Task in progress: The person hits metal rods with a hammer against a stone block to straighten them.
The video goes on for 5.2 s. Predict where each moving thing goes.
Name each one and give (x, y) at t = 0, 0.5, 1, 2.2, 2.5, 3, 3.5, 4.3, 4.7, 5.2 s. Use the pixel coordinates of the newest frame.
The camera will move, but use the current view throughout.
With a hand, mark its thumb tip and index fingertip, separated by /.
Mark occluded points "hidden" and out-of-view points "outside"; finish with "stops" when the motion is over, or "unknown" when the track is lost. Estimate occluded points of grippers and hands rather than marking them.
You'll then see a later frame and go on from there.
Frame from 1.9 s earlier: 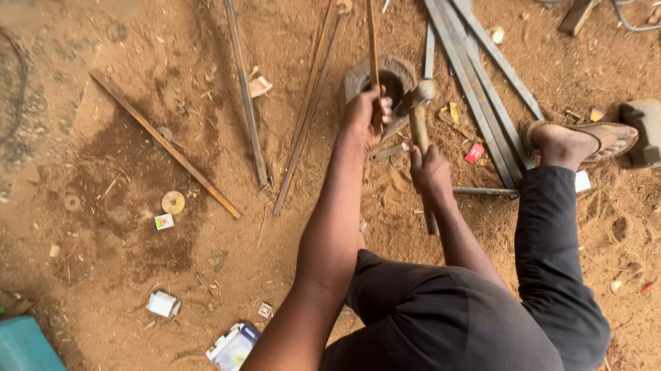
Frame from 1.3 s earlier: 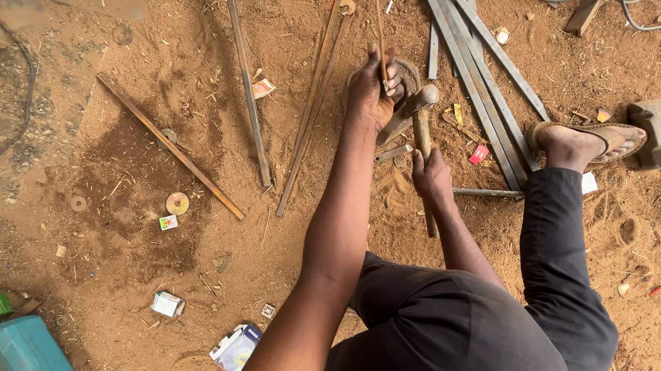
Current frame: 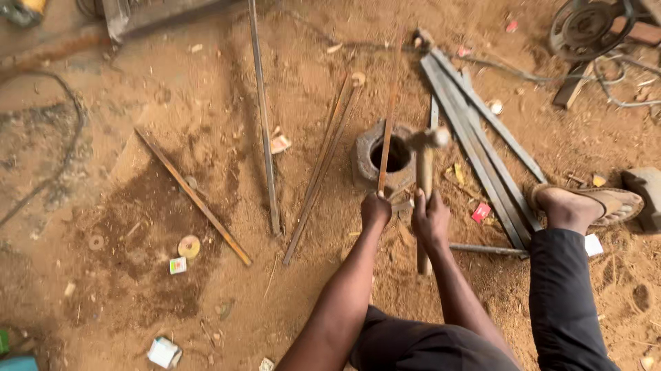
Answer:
wooden-handled hammer: (424, 180) (425, 197) (422, 202) (407, 145) (417, 146) (410, 147) (409, 151) (420, 127) (401, 151) (410, 150)
rusty flat metal rod: (390, 115) (391, 124) (371, 184) (369, 192) (366, 212) (362, 217) (362, 220) (351, 212) (353, 217) (362, 213)
left hand: (381, 197)/(381, 201) (375, 204)/(377, 209) (350, 238)/(349, 236) (338, 276)/(337, 278) (327, 302)/(328, 312) (324, 308)/(326, 311) (325, 310)/(328, 322) (307, 309)/(306, 309) (307, 306)/(306, 305) (321, 304)/(323, 323)
right hand: (420, 193)/(419, 202) (419, 206)/(422, 214) (418, 217)/(428, 224) (405, 161)/(408, 165) (414, 157)/(414, 160) (407, 154)/(412, 163) (403, 155)/(408, 166) (417, 123)/(414, 137) (398, 149)/(396, 160) (408, 147)/(410, 155)

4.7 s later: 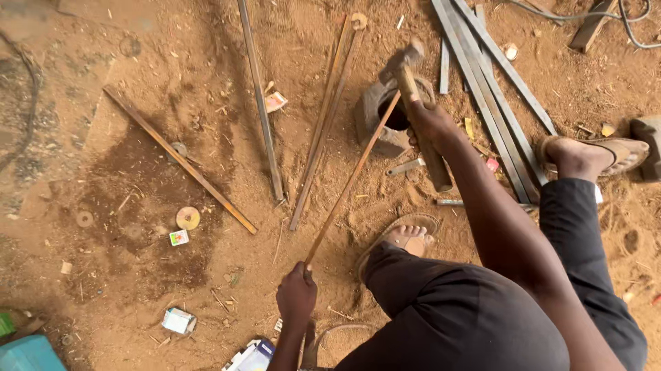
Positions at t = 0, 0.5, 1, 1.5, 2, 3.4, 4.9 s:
wooden-handled hammer: (414, 105) (422, 103) (430, 101) (445, 146) (446, 117) (450, 84) (423, 140)
rusty flat metal rod: (353, 177) (362, 173) (359, 172) (361, 178) (343, 180) (358, 167) (373, 53)
left hand: (307, 272)/(306, 271) (321, 268)/(324, 286) (319, 265)/(318, 283) (309, 264)/(305, 282) (285, 267)/(285, 285) (309, 253)/(306, 276) (366, 114)/(359, 120)
right hand: (412, 103)/(407, 115) (421, 100)/(421, 109) (428, 107)/(429, 115) (443, 158)/(444, 168) (439, 134)/(444, 138) (449, 80)/(444, 93) (425, 156)/(435, 164)

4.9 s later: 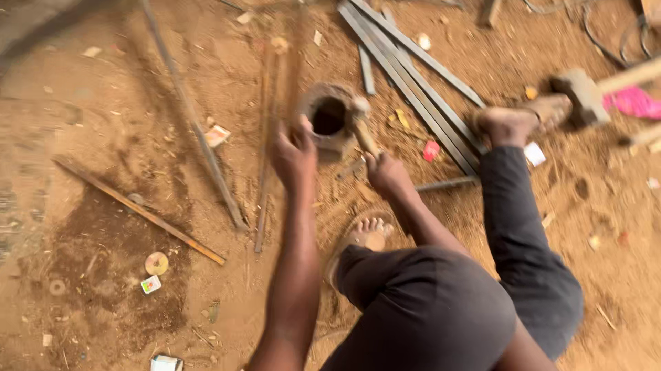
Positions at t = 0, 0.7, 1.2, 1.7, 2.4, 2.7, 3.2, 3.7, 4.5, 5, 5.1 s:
wooden-handled hammer: (366, 139) (367, 137) (369, 139) (371, 133) (368, 121) (349, 127) (357, 129) (367, 147) (375, 156) (376, 135) (376, 122)
rusty flat metal rod: (295, 72) (330, 115) (328, 79) (328, 71) (334, 97) (330, 88) (336, 88) (334, 87) (337, 70) (336, 105) (333, 127)
left hand: (302, 125)/(299, 132) (323, 128)/(323, 114) (325, 85)/(336, 88) (320, 74)/(339, 77) (336, 161)/(346, 170) (337, 163)/(346, 174) (339, 146)/(346, 154) (335, 140)/(343, 150) (336, 83)/(349, 93) (323, 202)/(326, 208) (319, 222)/(321, 229)
right hand: (369, 153)/(383, 159) (370, 153)/(380, 162) (369, 150)/(384, 154) (371, 146)/(385, 155) (367, 139)/(371, 148) (352, 140)/(360, 144) (356, 145)/(365, 149) (365, 161)/(372, 164) (371, 169)/(385, 175) (379, 154)/(382, 160) (375, 140)/(379, 146)

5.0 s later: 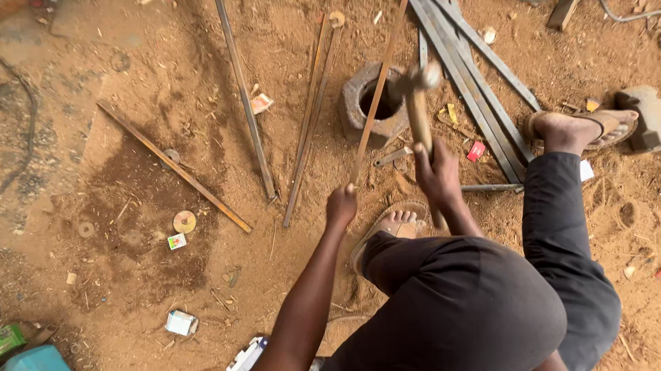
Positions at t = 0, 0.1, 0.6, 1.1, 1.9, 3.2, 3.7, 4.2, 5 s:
wooden-handled hammer: (420, 126) (424, 112) (420, 90) (395, 91) (414, 141) (416, 148) (409, 106) (415, 137) (418, 148)
rusty flat metal rod: (378, 91) (372, 113) (360, 150) (351, 177) (389, 103) (382, 88) (378, 91) (378, 79) (375, 92)
left hand: (352, 189)/(353, 196) (346, 209)/(345, 216) (338, 235)/(341, 251) (324, 269)/(326, 281) (385, 120)/(401, 133) (379, 164)/(387, 178) (369, 170)/(377, 182) (375, 166)/(383, 174) (362, 95)/(397, 110)
right hand: (421, 146)/(423, 153) (420, 131)/(423, 138) (417, 110)/(416, 115) (392, 103)/(401, 95) (413, 162)/(425, 164) (413, 166)/(421, 172) (403, 122)/(411, 126) (413, 147)/(418, 158) (412, 160)/(421, 168)

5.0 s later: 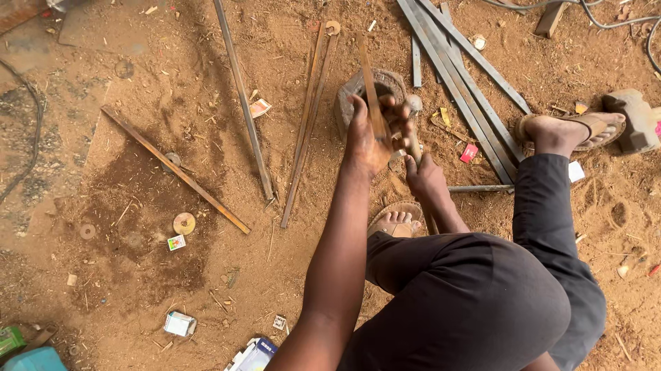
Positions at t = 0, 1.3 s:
wooden-handled hammer: (415, 147) (406, 119)
left hand: (358, 94)/(392, 108) (369, 136)/(377, 148)
right hand: (409, 159)/(418, 167) (406, 139)/(410, 144)

